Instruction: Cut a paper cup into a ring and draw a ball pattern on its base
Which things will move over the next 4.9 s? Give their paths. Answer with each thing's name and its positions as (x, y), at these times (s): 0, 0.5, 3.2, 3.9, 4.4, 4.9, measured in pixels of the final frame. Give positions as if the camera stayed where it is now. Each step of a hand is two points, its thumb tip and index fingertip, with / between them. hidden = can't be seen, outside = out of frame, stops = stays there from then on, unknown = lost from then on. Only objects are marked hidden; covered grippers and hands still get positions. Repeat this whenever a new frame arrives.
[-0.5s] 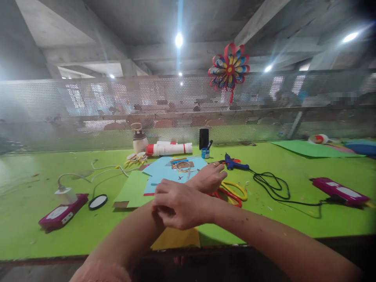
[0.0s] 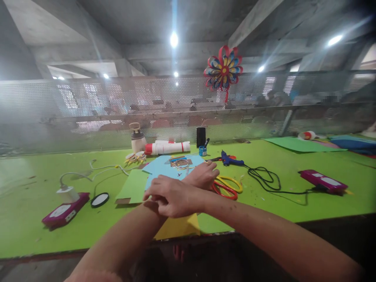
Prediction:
left hand: (216, 178)/(215, 176) (204, 176)/(205, 169) (174, 180)/(177, 181) (172, 176)/(175, 177) (181, 151)/(182, 146) (181, 153)/(182, 147)
right hand: (157, 206)/(143, 206) (173, 175)/(165, 169) unknown

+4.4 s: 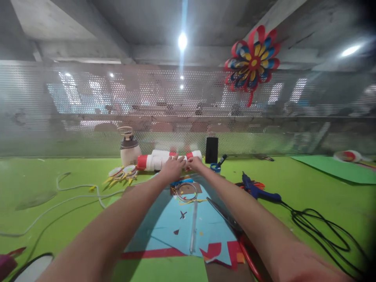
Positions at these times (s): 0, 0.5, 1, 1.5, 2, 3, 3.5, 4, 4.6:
red and white paper cup: hidden (186, 160) (189, 164) (172, 175) (162, 230) (150, 228) (153, 230) (154, 233) (155, 229)
short stack of paper cups: (193, 158) (196, 159) (200, 162) (191, 161) (199, 163) (194, 161) (191, 160) (189, 160) (188, 162)
left hand: (185, 170)/(187, 162) (185, 170)/(187, 162) (184, 167)/(185, 160) (176, 183)/(175, 173) (160, 249)/(172, 211) (148, 245)/(157, 207) (149, 250)/(161, 210) (153, 251)/(163, 213) (155, 250)/(163, 210)
right hand: (182, 161)/(182, 160) (189, 158)/(190, 157) (195, 161)/(195, 160) (185, 160)/(185, 159) (196, 152)/(197, 152) unknown

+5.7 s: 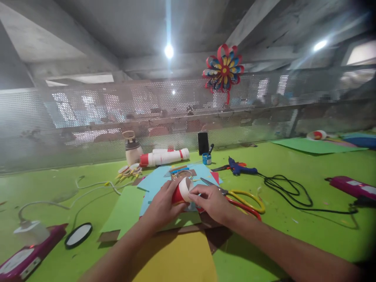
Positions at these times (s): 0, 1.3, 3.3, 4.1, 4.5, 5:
scissors with red and yellow handles: (233, 197) (233, 197) (233, 197) (230, 197) (231, 195) (237, 172)
red and white paper cup: (180, 191) (180, 193) (149, 172) (171, 185) (174, 182) (169, 180)
red and white paper cup: hidden (193, 186) (173, 162) stops
left hand: (184, 202)/(184, 179) (186, 200)/(181, 184) (144, 169)/(147, 171) (172, 183)/(168, 171) (173, 185)/(170, 173) (168, 182)/(163, 163)
right hand: (190, 195)/(187, 200) (194, 184)/(194, 193) (178, 154)/(180, 151) (239, 204)/(227, 189) (240, 206)/(225, 190) (232, 183)/(227, 174)

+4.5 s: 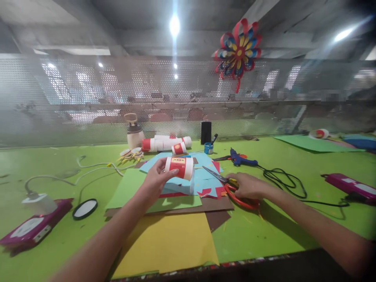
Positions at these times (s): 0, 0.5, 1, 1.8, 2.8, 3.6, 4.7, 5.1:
scissors with red and yellow handles: (229, 184) (239, 162) (229, 170) (210, 185) (208, 185) (212, 187) stops
red and white paper cup: (179, 168) (175, 165) (164, 157) (173, 162) (167, 160) (169, 162) (169, 164) (173, 166)
left hand: (179, 170)/(175, 159) (175, 166)/(169, 149) (162, 156)/(159, 147) (168, 162)/(165, 150) (167, 158)/(165, 154) (165, 161)/(164, 151) (167, 163)/(166, 153) (170, 164)/(169, 152)
right hand: (239, 194)/(226, 179) (235, 173)/(230, 164) unknown

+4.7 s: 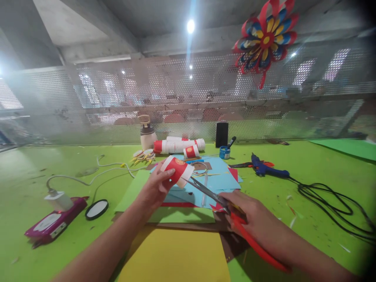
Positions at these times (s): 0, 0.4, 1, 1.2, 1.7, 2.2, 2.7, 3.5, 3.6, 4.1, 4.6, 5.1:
scissors with red and yellow handles: (230, 211) (232, 215) (234, 216) (235, 217) (234, 215) (235, 216) (233, 217) (235, 217) (236, 217) (240, 221) (238, 218) (236, 206)
red and white paper cup: (178, 171) (182, 173) (183, 174) (184, 174) (183, 174) (187, 177) (188, 179) (190, 181) (190, 181) (191, 185) (189, 183) (182, 165)
left hand: (176, 170)/(175, 158) (179, 172)/(179, 157) (181, 172)/(182, 158) (181, 172)/(184, 159) (181, 172)/(184, 162) (184, 175)/(186, 160) (186, 177)/(188, 164) (180, 175)/(189, 164) (181, 175)/(190, 166) (181, 180)/(189, 169) (180, 181)/(185, 169) (179, 173)/(171, 163)
right hand: (232, 217)/(219, 208) (220, 222)/(220, 221) (220, 222)/(221, 229) (221, 222)/(221, 233) (220, 223)/(219, 222) (223, 220)/(219, 225) (219, 220)/(220, 226) (221, 223)/(221, 224) (221, 225)/(222, 227) (222, 231)/(218, 228) (224, 225)/(223, 227) (223, 211)/(226, 212)

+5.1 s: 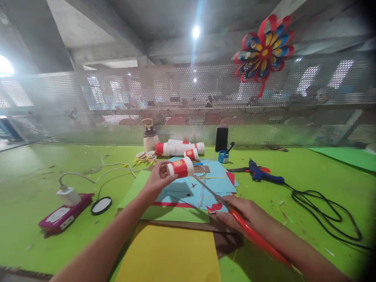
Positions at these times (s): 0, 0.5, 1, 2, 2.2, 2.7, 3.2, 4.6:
scissors with red and yellow handles: (229, 208) (227, 210) (225, 209) (223, 215) (224, 211) (225, 204) (227, 204) (228, 212)
red and white paper cup: (181, 168) (183, 171) (183, 172) (186, 172) (186, 171) (190, 170) stops
left hand: (178, 175)/(171, 166) (182, 180)/(178, 166) (183, 180)/(178, 167) (189, 185)/(181, 167) (188, 184)/(180, 165) (189, 184)/(184, 167) (191, 185)/(191, 175) (192, 186)/(184, 167)
right hand: (217, 212)/(220, 214) (215, 211)/(221, 214) (213, 213)/(218, 211) (212, 220)/(215, 217) (213, 218)/(215, 205) (219, 217)/(221, 192) (221, 215)/(221, 190) (216, 213)/(215, 210)

